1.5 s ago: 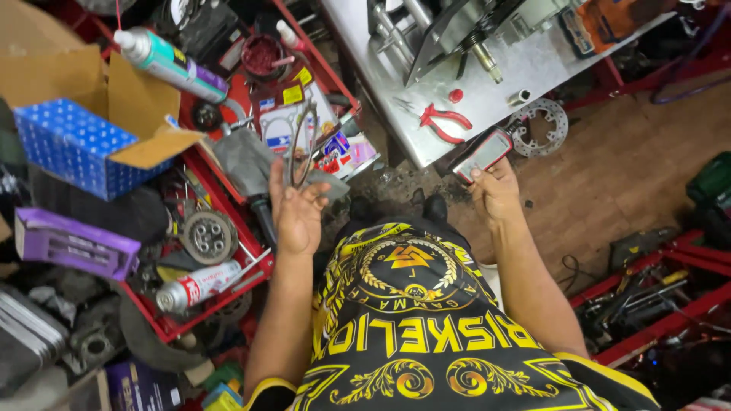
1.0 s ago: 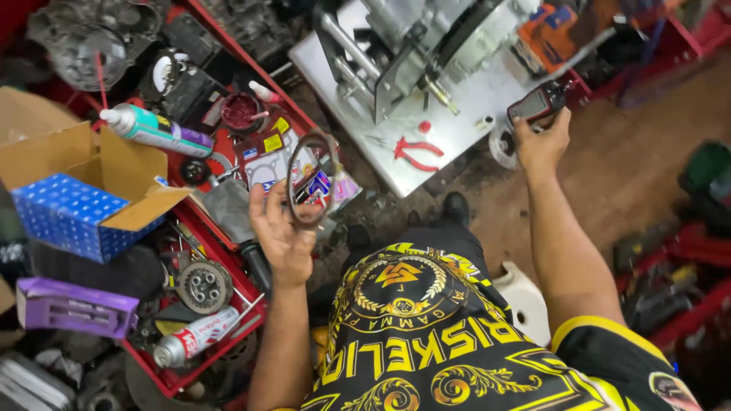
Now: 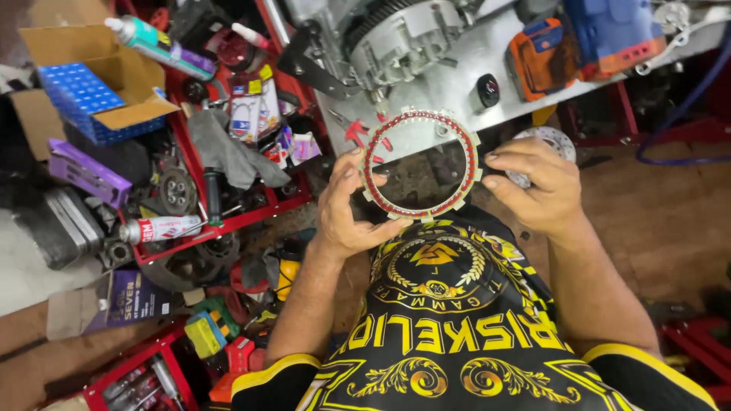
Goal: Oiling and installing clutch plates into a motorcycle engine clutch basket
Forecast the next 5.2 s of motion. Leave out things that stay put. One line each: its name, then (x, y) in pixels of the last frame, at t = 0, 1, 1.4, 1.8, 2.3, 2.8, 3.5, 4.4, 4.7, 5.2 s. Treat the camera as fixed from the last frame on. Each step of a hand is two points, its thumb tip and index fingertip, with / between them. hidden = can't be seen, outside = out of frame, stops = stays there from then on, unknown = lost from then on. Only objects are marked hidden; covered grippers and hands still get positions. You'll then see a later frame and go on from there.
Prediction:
red-oiled clutch friction plate: (419, 164) (435, 169) (449, 173) (454, 175) (461, 162) (462, 161) (456, 171) (461, 174) (454, 151) (452, 152)
left hand: (403, 220)/(344, 165) (412, 233)/(371, 170) (405, 225)/(377, 172) (408, 228)/(377, 170) (405, 215)/(383, 166) (410, 209)/(385, 157) (399, 210)/(384, 170) (398, 208)/(390, 161) (409, 205)/(393, 150) (407, 200)/(387, 148)
right hand: (482, 175)/(489, 162) (493, 183)/(496, 176) (507, 184)/(512, 175) (515, 181)/(510, 176) (526, 165)/(520, 177) (528, 161)/(520, 173) (522, 186)/(512, 182) (529, 175)/(519, 166) (522, 146)/(509, 159) (524, 144)/(506, 155)

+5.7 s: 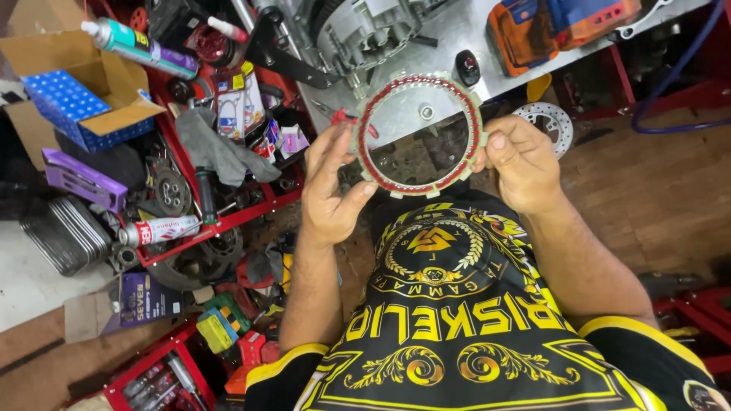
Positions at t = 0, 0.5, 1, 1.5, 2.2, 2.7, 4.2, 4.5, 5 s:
red-oiled clutch friction plate: (419, 135) (410, 142) (410, 142) (393, 81) (380, 45) (378, 45) hidden hidden hidden
left hand: (374, 181)/(346, 132) (365, 186)/(336, 142) (367, 186)/(339, 144) (375, 143)/(327, 95) (365, 123)/(326, 69) (372, 125)/(323, 70) (284, 160)/(253, 139) (233, 164)/(233, 162) (212, 153)/(226, 157)
right hand: (493, 136)/(481, 144) (482, 150)/(473, 149) (478, 147)/(477, 137) (453, 78)/(451, 68) (430, 54)/(432, 23) (421, 70)/(427, 28) (441, 101)/(448, 78) (354, 138)/(351, 125) (257, 174)/(256, 166)

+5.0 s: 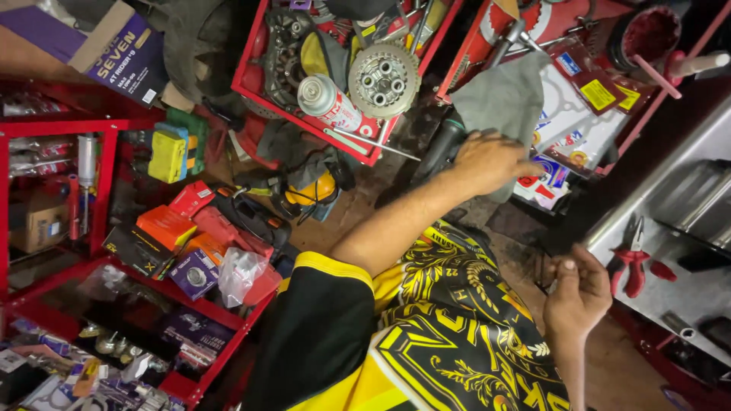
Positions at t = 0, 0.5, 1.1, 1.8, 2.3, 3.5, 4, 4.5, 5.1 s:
smooth steel clutch plate with inner teeth: hidden hidden hidden (530, 219) (643, 319) outside outside hidden hidden
left hand: (543, 173)/(517, 163) (391, 111)/(385, 108) (403, 103)/(392, 97) (501, 201)/(512, 202) (635, 297)/(642, 301) outside outside outside (492, 203)/(495, 182)
right hand: (570, 259)/(576, 250) (557, 252)/(566, 242) (540, 258)/(550, 249) (588, 230)/(568, 227) (676, 332)/(671, 327) outside outside outside (692, 363)/(700, 355)

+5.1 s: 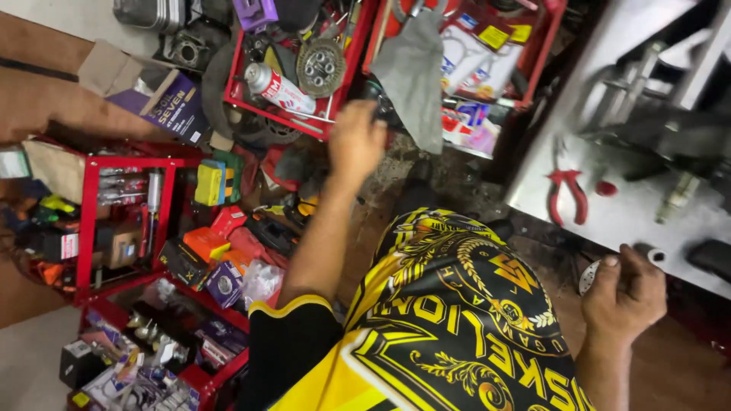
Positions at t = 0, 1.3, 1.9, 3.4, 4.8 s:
black oil bottle with red-edged label: (710, 258) (710, 258) (710, 258) (727, 395) (664, 241)
olive segmented clutch friction plate: hidden (436, 113) (537, 196) (558, 214) (528, 215)
left hand: (380, 124)/(374, 104) (380, 108)/(399, 107) (502, 228)/(539, 159) (500, 228)/(544, 163) (482, 248)/(503, 179)
right hand: (614, 257)/(624, 250) (481, 159)/(487, 138) (558, 226)/(567, 217) (693, 400)/outside (608, 216)/(722, 243)

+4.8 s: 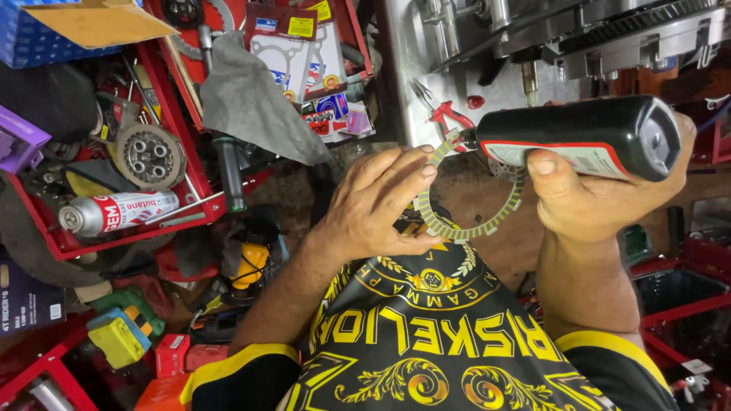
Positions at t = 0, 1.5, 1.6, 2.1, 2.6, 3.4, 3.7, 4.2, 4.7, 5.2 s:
black oil bottle with red-edged label: (577, 138) (613, 137) (616, 137) (622, 133) (614, 133) (603, 152) (594, 162) (578, 175) (558, 176) (539, 172)
olive segmented clutch friction plate: (468, 186) (468, 182) (467, 181) (461, 170) (450, 158) (444, 137) (445, 134) (447, 130) (451, 126) (459, 130)
left hand: (450, 235)/(429, 172) (439, 235)/(418, 176) (441, 232)/(417, 175) (435, 222)/(408, 166) (429, 213)/(395, 152) (433, 196)/(385, 133) (431, 191)/(388, 126) (433, 189)/(389, 122) (437, 183)/(394, 113) (443, 185)/(408, 113)
right hand: (538, 153)/(622, 120) (571, 154)/(667, 118) (576, 151)/(676, 117) (586, 148)/(677, 118) (580, 145)/(661, 124) (567, 169)/(655, 139) (559, 179)/(644, 147) (544, 196)/(624, 159) (523, 196)/(596, 156) (504, 199)/(580, 149)

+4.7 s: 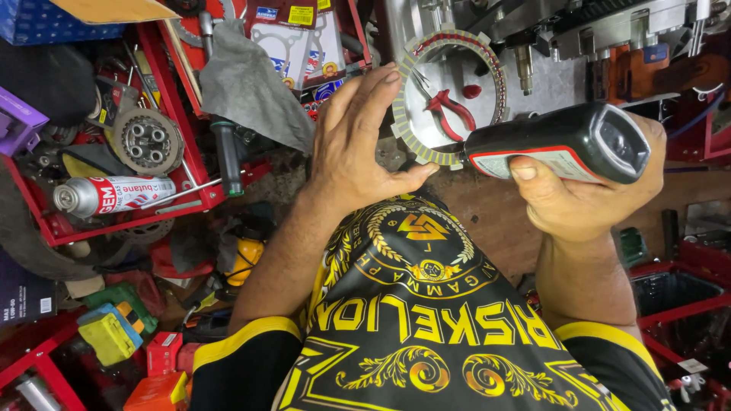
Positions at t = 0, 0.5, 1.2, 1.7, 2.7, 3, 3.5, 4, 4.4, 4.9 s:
black oil bottle with red-edged label: (554, 145) (535, 141) (518, 120) (520, 79) (556, 24) outside (635, 37) (615, 30) (616, 29) (610, 38)
olive segmented clutch friction plate: (450, 98) (457, 103) (466, 117) (469, 121) (474, 126) (451, 108) (412, 59) (419, 62) (413, 65) (411, 59)
left hand: (436, 159)/(394, 82) (442, 162)/(408, 83) (444, 177)/(421, 96) (446, 179)/(419, 98) (445, 179)/(419, 97) (414, 162)/(371, 69) (353, 120)/(405, 88) (364, 131)/(409, 93) (358, 132)/(403, 94) (358, 129)/(404, 90)
right hand: (520, 163)/(591, 123) (501, 164)/(576, 115) (486, 144)/(556, 96) (486, 103)/(562, 65) (519, 35)/outside outside (594, 62)/outside (572, 48)/outside (575, 41)/outside (577, 48)/outside

